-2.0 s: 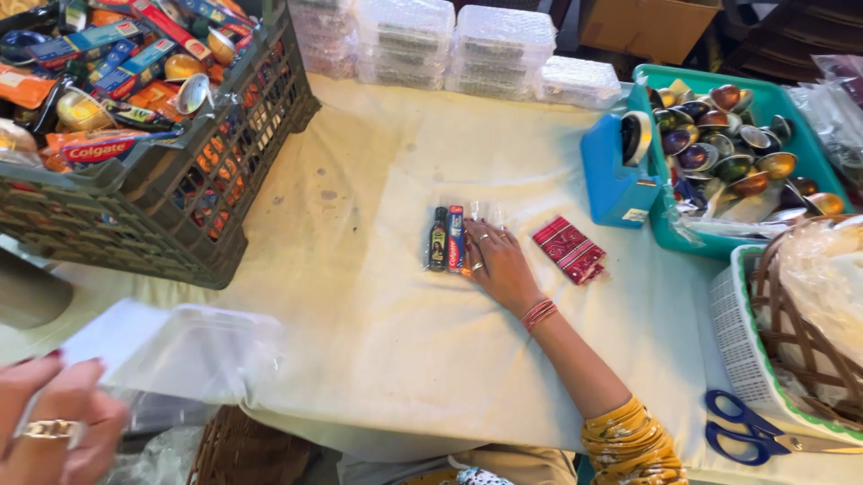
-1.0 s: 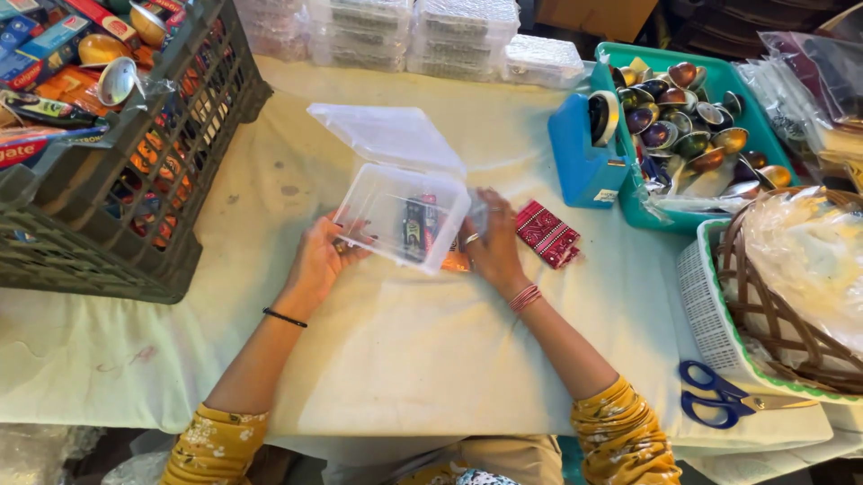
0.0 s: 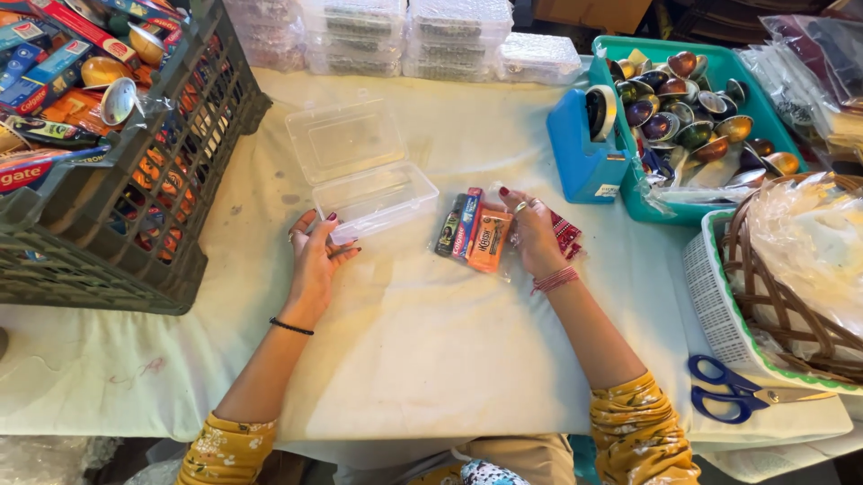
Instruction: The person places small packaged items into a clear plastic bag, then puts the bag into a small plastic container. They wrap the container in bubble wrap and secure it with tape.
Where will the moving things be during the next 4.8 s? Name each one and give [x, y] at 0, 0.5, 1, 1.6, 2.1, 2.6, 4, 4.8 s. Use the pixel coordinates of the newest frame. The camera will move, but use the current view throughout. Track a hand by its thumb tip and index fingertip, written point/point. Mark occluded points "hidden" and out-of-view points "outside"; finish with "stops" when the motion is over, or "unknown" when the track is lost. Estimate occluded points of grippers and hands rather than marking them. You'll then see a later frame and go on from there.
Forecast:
clear plastic hinged container: [375, 199] [401, 209] [419, 238] [434, 244] [433, 245] [432, 244] [445, 237] [447, 244]
clear bag of small packaged items: [477, 232] [507, 219] [492, 209] [440, 243] [436, 257] [435, 254] [444, 242] [444, 242]
left hand: [329, 221]/[316, 215] [380, 244]/[334, 198] [414, 289]/[401, 272] [416, 283]/[397, 285] [433, 300]/[425, 243] [433, 296]/[421, 242] [436, 294]/[388, 207] [430, 306]/[408, 229]
right hand: [507, 195]/[507, 193] [537, 184]/[529, 177] [540, 183]/[520, 170] [478, 209]/[489, 191] [460, 242]/[461, 225] [468, 232]/[467, 225] [474, 235]/[486, 183] [493, 217]/[498, 205]

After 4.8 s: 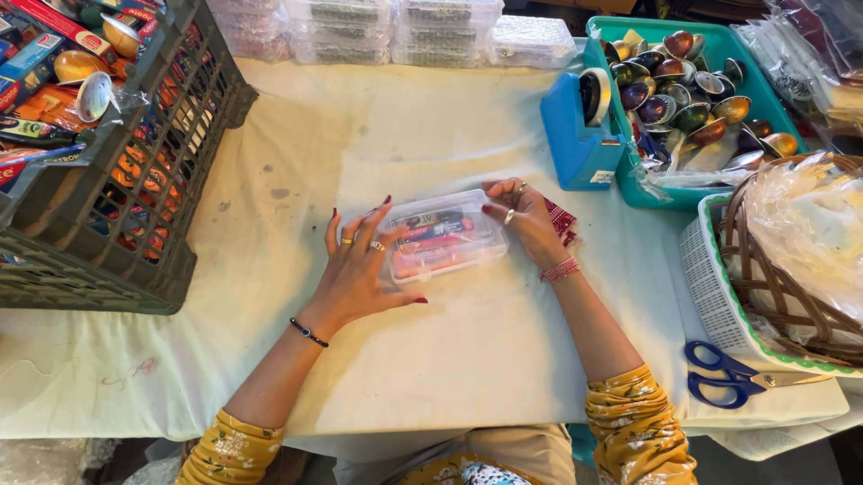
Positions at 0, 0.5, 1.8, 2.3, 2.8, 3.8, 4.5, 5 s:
bubble wrap sheet: hidden hidden hidden hidden hidden [366, 217] [423, 211] [415, 221]
left hand: [425, 299]/[400, 222] [408, 270]/[414, 236] [174, 367]/[183, 345] [112, 459]/[70, 450] [34, 432]/[21, 442] [435, 276]/[431, 261] [429, 262]/[410, 227] [433, 267]/[418, 240]
right hand: [488, 207]/[492, 195] [483, 207]/[479, 197] [422, 266]/[418, 217] [422, 264]/[420, 218] [425, 265]/[422, 218] [434, 244]/[439, 208] [528, 185]/[507, 174] [501, 196]/[506, 179]

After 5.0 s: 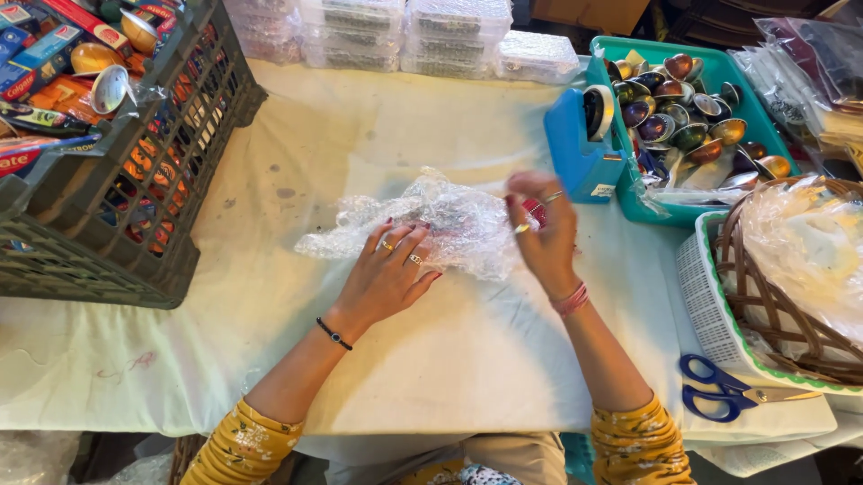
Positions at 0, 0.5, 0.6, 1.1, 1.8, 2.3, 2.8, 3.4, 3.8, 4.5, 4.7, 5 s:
bubble wrap sheet: [421, 226] [417, 232] [417, 234] [413, 240] [431, 241] [435, 224] [448, 185] [450, 218] [404, 219] [412, 228] [423, 246] [451, 274]
left hand: [437, 272]/[423, 245] [416, 244]/[411, 225] [403, 241]/[402, 215] [401, 237]/[394, 231] [367, 219]/[361, 218] [331, 199]/[311, 190] [283, 190]/[266, 168] [391, 233]/[412, 240] [396, 236]/[389, 241] [336, 208]/[345, 185] [369, 246]/[363, 204] [409, 304]/[426, 253]
right hand: [507, 205]/[512, 189] [454, 237]/[457, 225] [448, 246]/[452, 223] [472, 222]/[469, 213] [514, 194]/[509, 195] [548, 185]/[540, 188] [579, 174]/[570, 173] [524, 227]/[513, 225] [514, 223]/[506, 240] [570, 216]/[517, 216] [572, 192]/[529, 202] [471, 248]/[464, 223]

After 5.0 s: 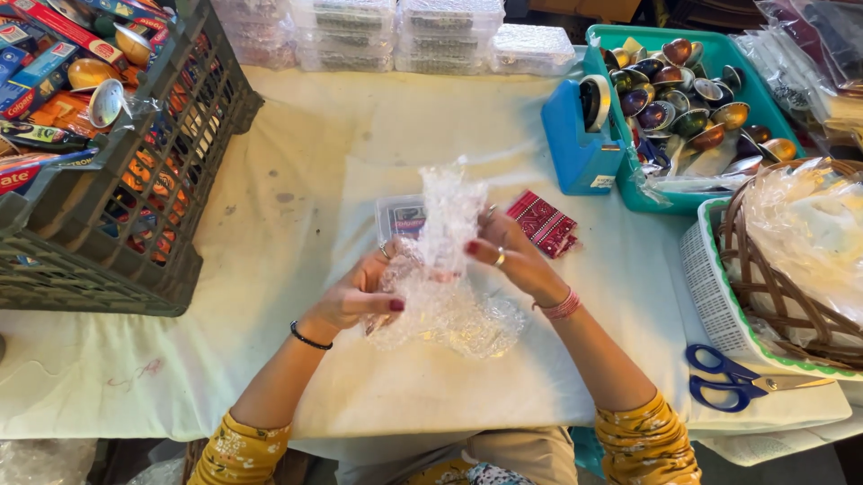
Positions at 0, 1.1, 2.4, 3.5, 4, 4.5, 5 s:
bubble wrap sheet: [445, 272] [456, 203] [399, 231] [402, 209] [387, 242] [357, 276] [360, 277]
left hand: [404, 304]/[419, 252] [257, 185]/[269, 178] [287, 209]/[278, 184] [375, 244]/[397, 225] [462, 351]/[479, 301] [430, 270]/[428, 237] [421, 289]/[419, 220]
right hand: [465, 245]/[457, 221] [563, 171]/[541, 182] [503, 209]/[499, 194] [509, 200]/[515, 189] [479, 224]/[490, 167] [449, 268]/[436, 214] [454, 247]/[461, 220]

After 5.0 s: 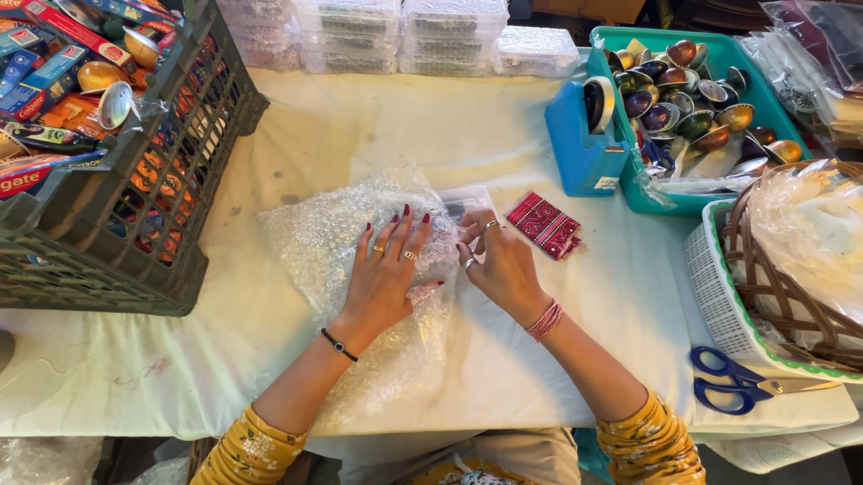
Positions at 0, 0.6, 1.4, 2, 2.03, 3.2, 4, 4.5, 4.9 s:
bubble wrap sheet: [367, 276] [368, 276] [374, 273] [375, 275] [375, 274] [363, 268] [355, 250] [348, 257] [335, 248]
left hand: [427, 289]/[426, 220] [439, 282]/[415, 218] [440, 279]/[424, 218] [438, 277]/[423, 219] [438, 278]/[423, 218] [424, 260]/[395, 207] [409, 241]/[371, 200] [432, 274]/[394, 220] [419, 254]/[358, 202]
right hand: [461, 248]/[468, 221] [459, 247]/[469, 222] [455, 243]/[461, 235] [472, 226]/[468, 227] [471, 228]/[467, 227] [421, 343]/[423, 279] [498, 258]/[512, 247] [478, 245]/[468, 231] [494, 262]/[457, 220]

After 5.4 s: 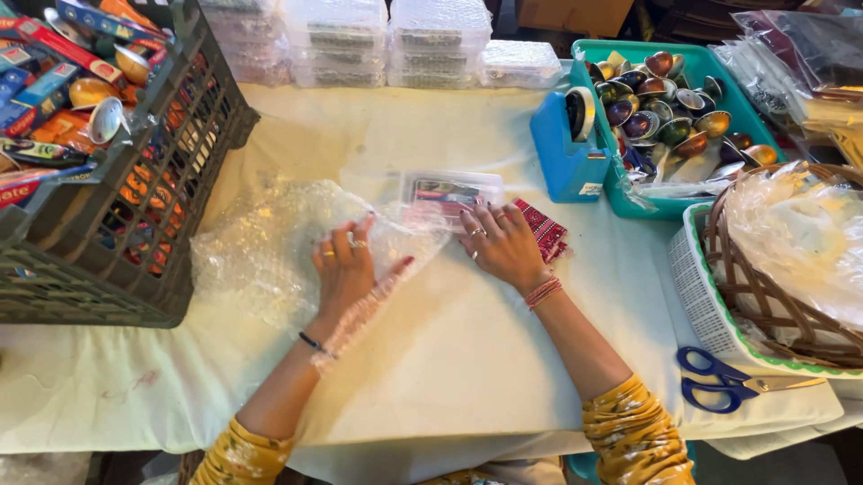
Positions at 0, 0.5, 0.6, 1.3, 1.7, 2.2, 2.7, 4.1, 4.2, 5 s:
clear plastic hinged container: [452, 202] [516, 155] [518, 151] [431, 244] [430, 245] [432, 239] [420, 236] [415, 233] stops
clear bag of small packaged items: [445, 203] [515, 164] [518, 169] [441, 252] [436, 253] [441, 244] [428, 241] [424, 237] stops
bubble wrap sheet: [313, 256] [353, 276] [370, 282] [419, 281] [415, 274] [415, 274] [415, 274] [415, 274] [415, 274] [413, 260]
left hand: [408, 260]/[362, 215] [444, 296]/[408, 236] [454, 307]/[425, 241] [486, 365]/[497, 323] [391, 226]/[372, 194] [384, 228]/[382, 202] [378, 223]/[366, 196] [417, 264]/[412, 213] [422, 270]/[411, 214] [471, 348]/[476, 330]
right hand: [463, 238]/[467, 207] [534, 189]/[558, 162] [541, 187]/[563, 160] [465, 214]/[458, 220] [462, 221]/[459, 226] [472, 219]/[469, 208] [447, 247]/[469, 186] [444, 265]/[466, 218] [443, 254]/[468, 220] [452, 247]/[451, 211]

